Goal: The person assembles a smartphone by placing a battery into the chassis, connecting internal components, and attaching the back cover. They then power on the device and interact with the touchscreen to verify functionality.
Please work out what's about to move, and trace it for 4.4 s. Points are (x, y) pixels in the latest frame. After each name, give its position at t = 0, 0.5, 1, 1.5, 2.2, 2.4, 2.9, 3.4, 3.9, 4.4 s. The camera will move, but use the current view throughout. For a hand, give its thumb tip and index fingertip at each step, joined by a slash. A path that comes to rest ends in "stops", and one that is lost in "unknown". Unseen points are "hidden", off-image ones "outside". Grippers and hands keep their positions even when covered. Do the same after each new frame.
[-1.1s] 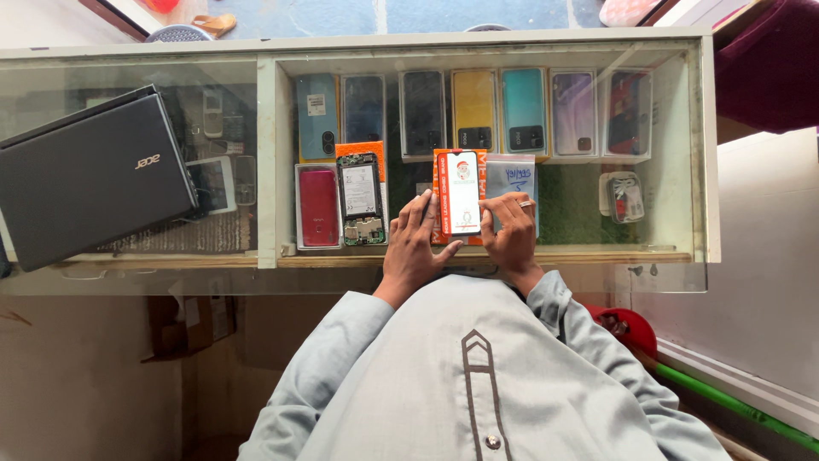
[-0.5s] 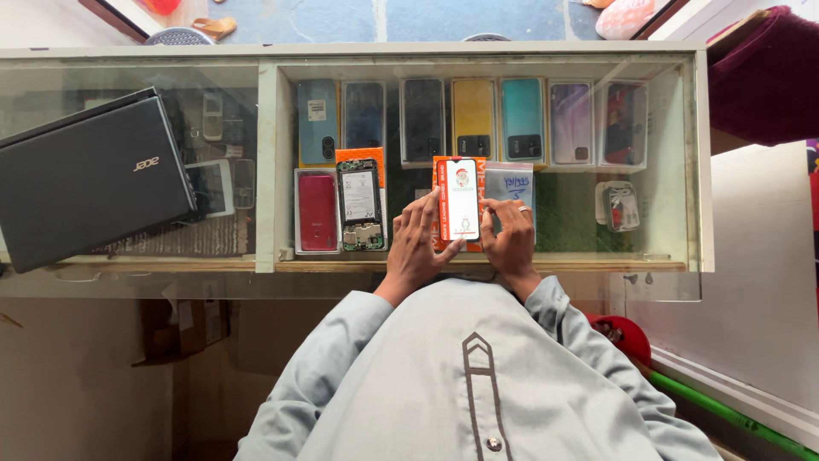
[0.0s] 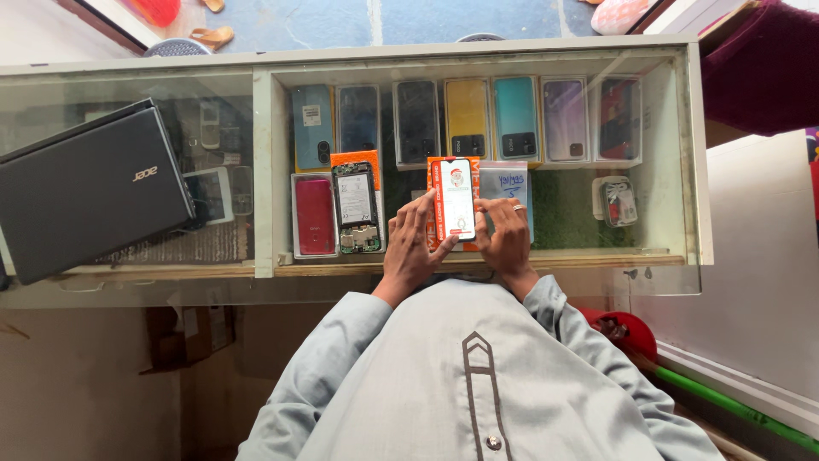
left hand: (466, 236)/(433, 183) (460, 238)/(448, 198) (464, 247)/(443, 195) (462, 253)/(449, 204) (460, 256)/(443, 204) (458, 251)/(435, 201) stops
right hand: (479, 213)/(476, 200) (462, 226)/(458, 203) (471, 223)/(466, 201) (475, 225)/(464, 207) (482, 221)/(473, 209) (476, 232)/(466, 220) (480, 222)/(470, 211) (479, 223)/(469, 212) (476, 237)/(470, 234) (482, 224)/(474, 218)

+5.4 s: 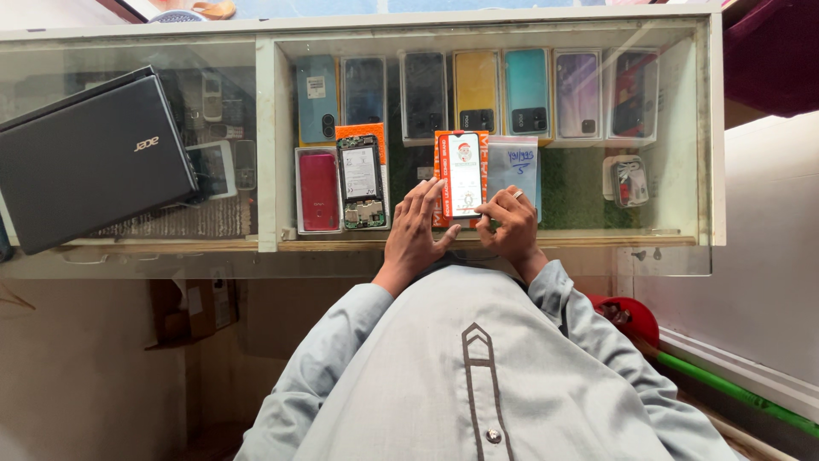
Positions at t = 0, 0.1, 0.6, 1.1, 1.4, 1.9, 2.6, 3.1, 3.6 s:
right hand: (486, 213)/(478, 207) (485, 213)/(477, 207) (480, 217)/(474, 212) (489, 207)/(482, 200) (487, 206)/(481, 197) (483, 225)/(479, 219) (487, 214)/(484, 210) (481, 215)/(483, 192) (471, 217)/(471, 187)

